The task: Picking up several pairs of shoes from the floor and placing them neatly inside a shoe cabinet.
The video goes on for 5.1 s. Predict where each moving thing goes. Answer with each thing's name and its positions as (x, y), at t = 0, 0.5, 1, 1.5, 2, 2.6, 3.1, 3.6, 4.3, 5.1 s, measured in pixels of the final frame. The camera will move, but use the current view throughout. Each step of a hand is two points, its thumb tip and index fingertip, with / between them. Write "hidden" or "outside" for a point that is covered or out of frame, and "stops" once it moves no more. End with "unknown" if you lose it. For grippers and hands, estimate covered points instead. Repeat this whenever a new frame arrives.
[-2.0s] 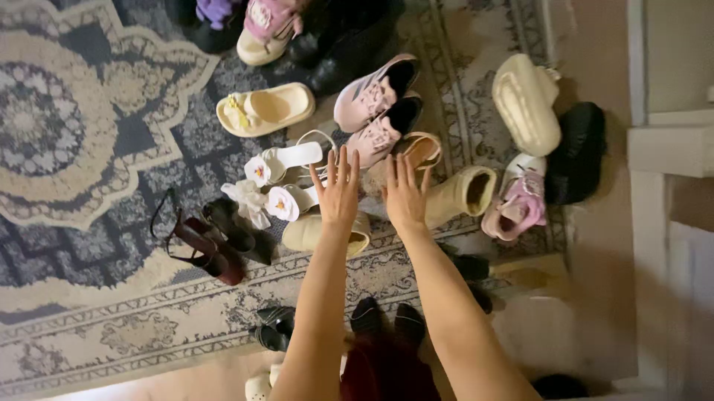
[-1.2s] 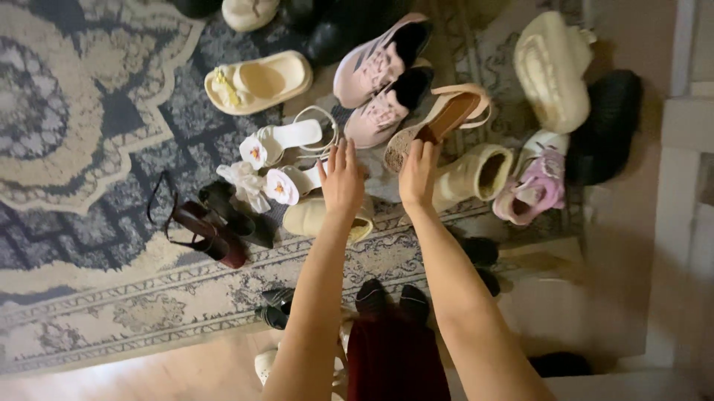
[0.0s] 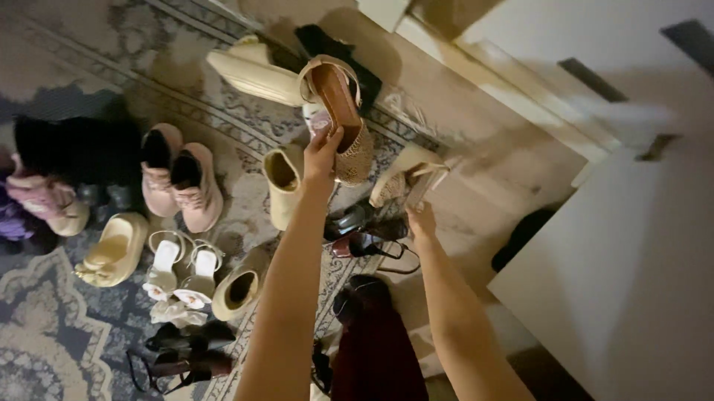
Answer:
tan crochet wedge sandal: (340, 120) (371, 140) (383, 120) (384, 85) (424, 107) (418, 91) (414, 90) (467, 116) outside outside
tan crochet wedge sandal: (406, 176) (432, 166) (570, 120) hidden hidden (591, 226) (470, 209) (532, 280) hidden hidden
left hand: (338, 129)/(337, 119) (371, 147)/(370, 143) (387, 129)/(375, 121) (404, 118)/(420, 111) (359, 108)/(418, 103) (351, 117)/(410, 109) (339, 134)/(397, 125) (368, 120)/(430, 109) (519, 225)/(512, 167) outside
right hand: (408, 193)/(425, 189) (388, 193)/(399, 192) (439, 173)/(458, 168) (425, 193)/(451, 169) (416, 208)/(428, 211) (394, 220)/(399, 215) (389, 247)/(426, 176) (408, 259)/(429, 192) (574, 262)/(660, 254) outside

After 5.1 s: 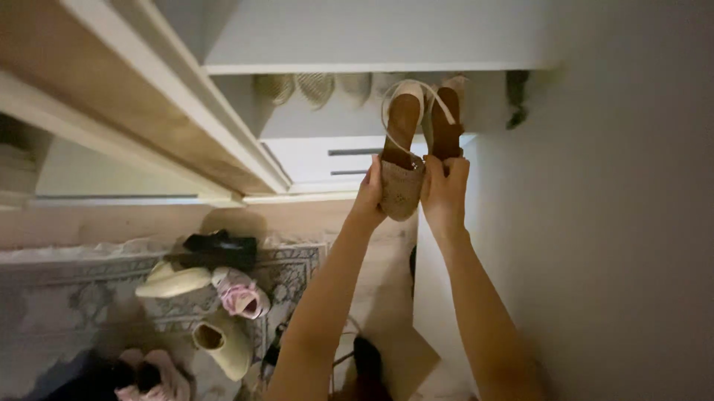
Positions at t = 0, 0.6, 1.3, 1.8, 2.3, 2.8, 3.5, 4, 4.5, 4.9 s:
tan crochet wedge sandal: (445, 131) (457, 97) (472, 97) (464, 66) (477, 65) (491, 65) (493, 34) (485, 15) (479, 14) (471, 16)
tan crochet wedge sandal: (402, 150) (410, 119) (428, 100) (428, 69) (437, 64) (447, 58) (447, 27) (443, 6) (440, 5) (431, 8)
left hand: (374, 157)/(393, 156) (387, 108)/(392, 111) (427, 154)/(410, 113) (446, 131)/(421, 95) (450, 124)/(429, 89) (434, 114)/(423, 81) (419, 108)/(422, 86) (424, 103)/(423, 82) (419, 103)/(418, 80) (400, 82)/(413, 59)
right hand: (427, 171)/(428, 157) (424, 118)/(439, 99) (463, 136)/(489, 117) (462, 121)/(477, 96) (467, 117)/(482, 100) (442, 121)/(466, 98) (440, 74)/(459, 58) (431, 49)/(449, 36) (428, 49)/(454, 25) (421, 62)/(440, 31)

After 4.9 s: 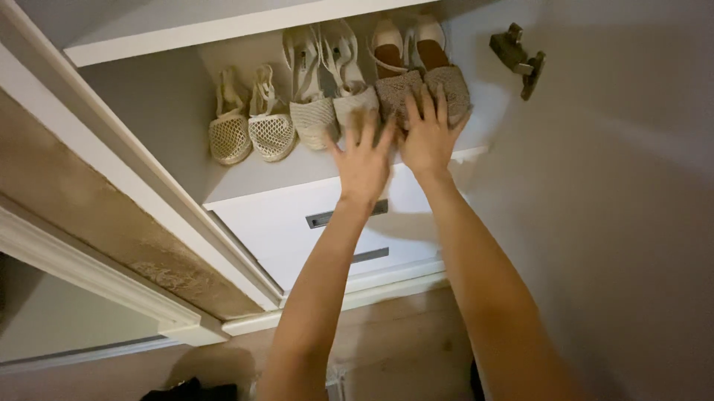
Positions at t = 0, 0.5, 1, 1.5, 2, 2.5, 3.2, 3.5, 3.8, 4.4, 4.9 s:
tan crochet wedge sandal: (440, 74) (434, 71) (416, 63) (416, 63) (416, 63) (416, 63) (416, 63) (416, 63) (416, 63) hidden hidden
tan crochet wedge sandal: (396, 76) (391, 74) (372, 69) (372, 69) (372, 69) (372, 69) (372, 69) (372, 69) (372, 69) hidden hidden
left hand: (375, 150)/(383, 124) (365, 139)/(367, 103) (368, 128)/(353, 96) (361, 125)/(348, 94) (357, 125)/(346, 95) (354, 129)/(343, 101) (359, 129)/(346, 101) (348, 148)/(333, 116) (268, 193)/(243, 162) (68, 362)/(14, 347) outside
right hand: (396, 127)/(409, 93) (391, 127)/(405, 93) (383, 123)/(393, 79) (378, 112)/(389, 79) (374, 114)/(382, 82) (371, 120)/(381, 88) (374, 119)/(384, 85) (366, 117)/(378, 82) (340, 134)/(339, 93) (88, 350)/(62, 315) outside

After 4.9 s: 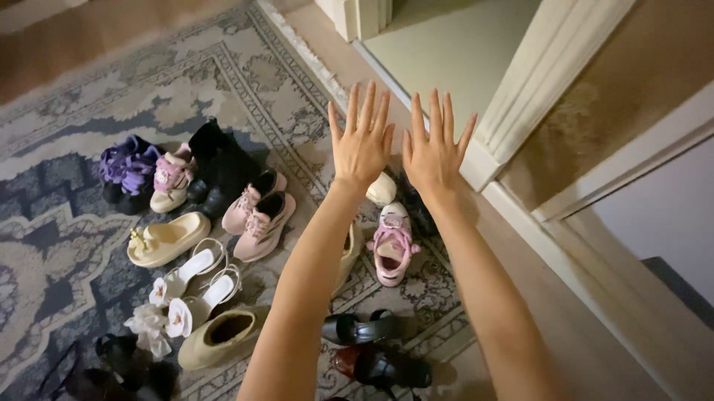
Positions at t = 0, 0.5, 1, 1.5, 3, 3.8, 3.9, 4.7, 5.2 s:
cream slide sandal with bow and gold charms: (380, 187) (380, 187) (380, 187) (380, 187) (361, 158) (314, 162) (303, 170) (154, 201) (98, 209)
left hand: (392, 126)/(385, 91) (354, 149)/(344, 117) (296, 148)/(276, 112) (292, 142)/(274, 107) (344, 175)/(338, 154) (288, 157)/(264, 159) (272, 163)/(270, 175) (147, 203)/(164, 193) (101, 217)/(110, 221)
right hand: (408, 131)/(418, 95) (360, 150)/(365, 117) (303, 146)/(299, 112) (302, 142)/(292, 110) (371, 185)/(382, 166) (342, 163)/(336, 158) (327, 168)/(323, 163) (163, 222)/(170, 181) (117, 231)/(95, 193)

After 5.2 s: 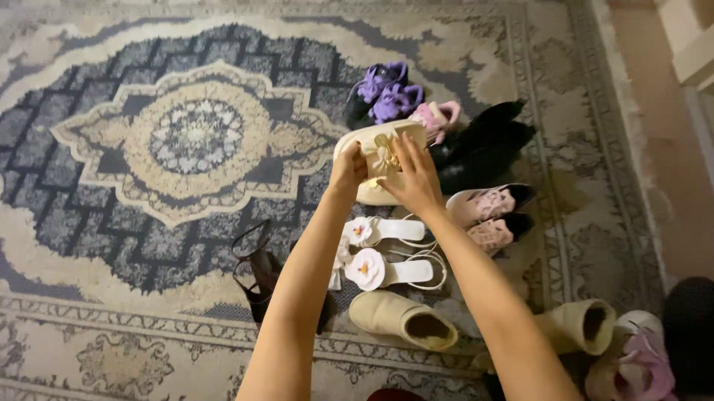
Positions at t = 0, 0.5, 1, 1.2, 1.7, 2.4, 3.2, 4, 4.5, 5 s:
cream slide sandal with bow and gold charms: (377, 147) (322, 162) (293, 163) (287, 158) (288, 152) (294, 151) (291, 149) (291, 147) (299, 134) (312, 132)
crumpled white wipe: (339, 263) (319, 255) (331, 152) (283, 144) (283, 149) (256, 154) (257, 150) (318, 116) (312, 161) (304, 121)
left hand: (356, 142)/(361, 151) (305, 162)/(308, 162) (278, 164)/(287, 164) (285, 164)/(290, 163) (282, 165)/(286, 159) (293, 169)/(291, 167) (293, 170)/(285, 159) (265, 157)/(271, 153) (276, 166)/(282, 156) (286, 153)/(292, 144)
right hand: (379, 180)/(395, 138) (322, 271)/(308, 248) (342, 162)/(345, 141) (297, 150)/(289, 137) (295, 152)/(283, 146) (270, 151)/(256, 147) (269, 150)/(257, 142) (332, 127)/(327, 110) (314, 179)/(314, 164) (315, 120)/(307, 114)

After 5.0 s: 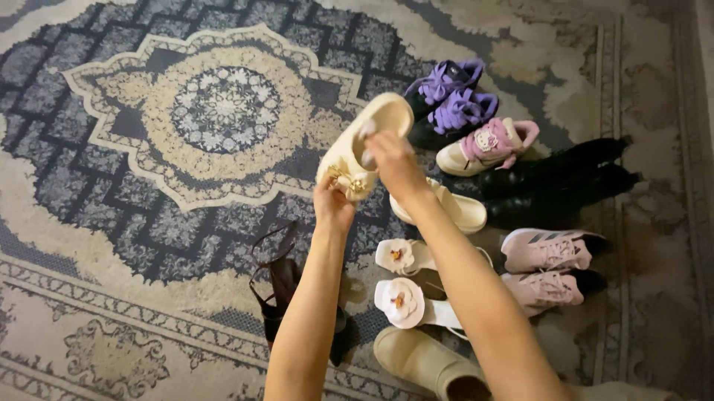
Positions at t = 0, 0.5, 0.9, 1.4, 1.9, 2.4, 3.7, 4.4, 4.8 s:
cream slide sandal with bow and gold charms: (364, 145) (366, 158) (329, 183) (321, 199) (315, 200) (307, 195) (349, 173) (664, 284) outside
cream slide sandal with bow and gold charms: (448, 208) (448, 208) (448, 208) (421, 193) (359, 198) (352, 191) (392, 178) outside outside
crumpled white wipe: (368, 145) (416, 169) (442, 182) (393, 211) (362, 219) (397, 199) (415, 243) stops
left hand: (331, 171)/(340, 160) (334, 173)/(340, 164) (299, 191)/(309, 184) (294, 205)/(305, 192) (310, 195)/(303, 180) (276, 213)/(255, 200) (328, 198)/(325, 183) (595, 313)/(625, 285) outside
right hand: (381, 145)/(373, 135) (379, 167)/(372, 168) (458, 161)/(457, 171) (396, 201)/(415, 183) (356, 218)/(356, 195) (389, 192)/(414, 173) (400, 201)/(414, 183) outside outside

